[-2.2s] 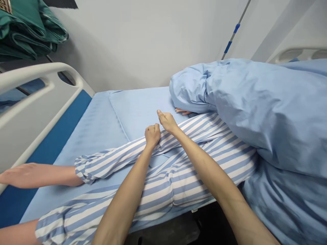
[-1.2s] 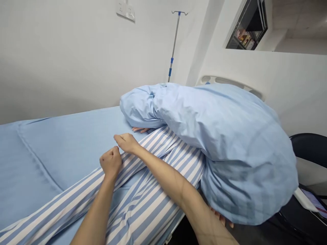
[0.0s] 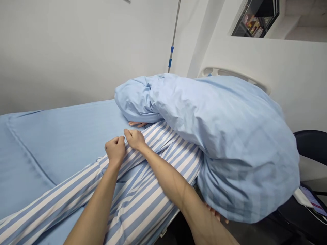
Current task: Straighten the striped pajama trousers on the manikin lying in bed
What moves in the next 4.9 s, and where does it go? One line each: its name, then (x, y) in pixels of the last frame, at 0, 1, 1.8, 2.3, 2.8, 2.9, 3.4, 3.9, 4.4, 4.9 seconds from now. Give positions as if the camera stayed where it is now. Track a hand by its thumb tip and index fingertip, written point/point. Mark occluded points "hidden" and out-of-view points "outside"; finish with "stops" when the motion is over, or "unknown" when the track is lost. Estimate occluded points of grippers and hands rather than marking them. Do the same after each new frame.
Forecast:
blue and white striped pajama trousers: (133, 180) (139, 183) (137, 179) (135, 181) (136, 181) (136, 181) (127, 192) (121, 201) (113, 207) (95, 225)
left hand: (123, 138)/(121, 147) (129, 135)/(128, 144) (135, 121)/(135, 128) (132, 127)/(138, 132) (132, 128)/(139, 133) (132, 128)/(139, 133) (108, 132)/(113, 141) outside outside outside

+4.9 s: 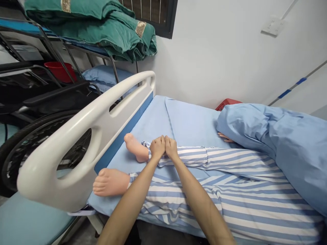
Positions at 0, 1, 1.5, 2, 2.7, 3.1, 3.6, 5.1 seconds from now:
left hand: (162, 137)/(164, 143) (167, 138)/(169, 145) (172, 136)/(172, 144) (173, 136)/(172, 145) (179, 137)/(177, 146) (184, 131)/(182, 140) (186, 137)/(185, 146) (197, 131)/(197, 140)
right hand: (166, 136)/(164, 145) (170, 137)/(168, 146) (175, 135)/(173, 145) (177, 136)/(176, 146) (186, 129)/(186, 140) (189, 135)/(187, 144) (196, 128)/(194, 140) (203, 136)/(200, 144)

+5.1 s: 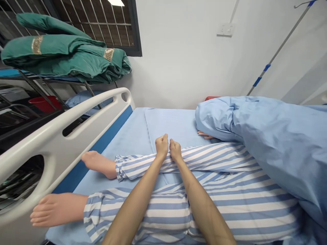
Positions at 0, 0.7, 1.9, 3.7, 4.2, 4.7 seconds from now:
blue and white striped pajama trousers: (184, 180) (187, 181) (189, 182) (201, 174) stops
left hand: (165, 136)/(165, 145) (171, 142)/(171, 150) (183, 142)/(186, 151) unknown
right hand: (172, 139)/(171, 148) (175, 140)/(176, 149) (187, 134)/(189, 144) (195, 133)/(195, 139) (204, 133)/(201, 142) (204, 130)/(202, 138)

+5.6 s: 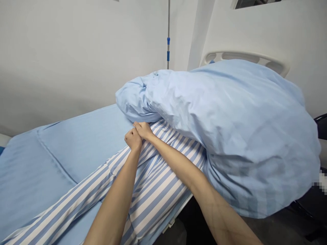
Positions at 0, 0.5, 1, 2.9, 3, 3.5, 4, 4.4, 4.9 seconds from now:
blue and white striped pajama trousers: (138, 176) (138, 175) (128, 191) (111, 211) (109, 212) (109, 207) (107, 209) (107, 211) (113, 206)
left hand: (133, 130)/(136, 136) (135, 126)/(135, 133) (138, 126)/(144, 131) unknown

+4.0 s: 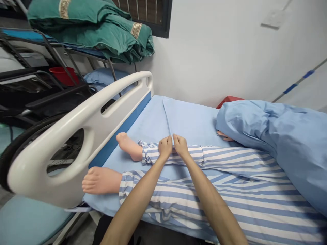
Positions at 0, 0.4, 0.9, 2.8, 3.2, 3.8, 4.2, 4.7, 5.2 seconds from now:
left hand: (170, 136)/(171, 145) (174, 138)/(173, 147) (177, 133)/(175, 142) (192, 139)/(190, 148) (198, 137)/(197, 145) (198, 138)/(197, 144) (202, 137)/(202, 144) (204, 140)/(202, 146) (212, 139)/(209, 146)
right hand: (173, 136)/(174, 144) (177, 135)/(179, 144) (179, 137)/(179, 146) (202, 129)/(202, 139) unknown

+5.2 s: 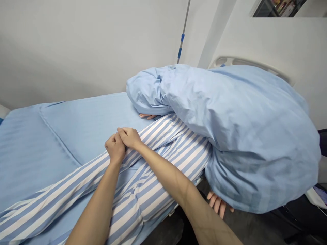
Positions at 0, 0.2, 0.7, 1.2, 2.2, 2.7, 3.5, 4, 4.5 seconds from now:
blue and white striped pajama trousers: (133, 174) (134, 171) (135, 173) (135, 172) (138, 170) (141, 168) (134, 176) (132, 186) (102, 229)
left hand: (119, 133)/(121, 142) (121, 134)/(124, 141) (126, 122)/(129, 130) (130, 127)/(132, 136) (142, 122)/(142, 130) (142, 116)/(143, 122) (126, 135)/(124, 145) outside outside
right hand: (117, 128)/(118, 137) (121, 125)/(125, 134) (130, 122)/(131, 132) (130, 121)/(131, 131) (140, 116)/(142, 122) (146, 113)/(143, 121) (151, 116)/(149, 119) (124, 141)/(127, 147) outside

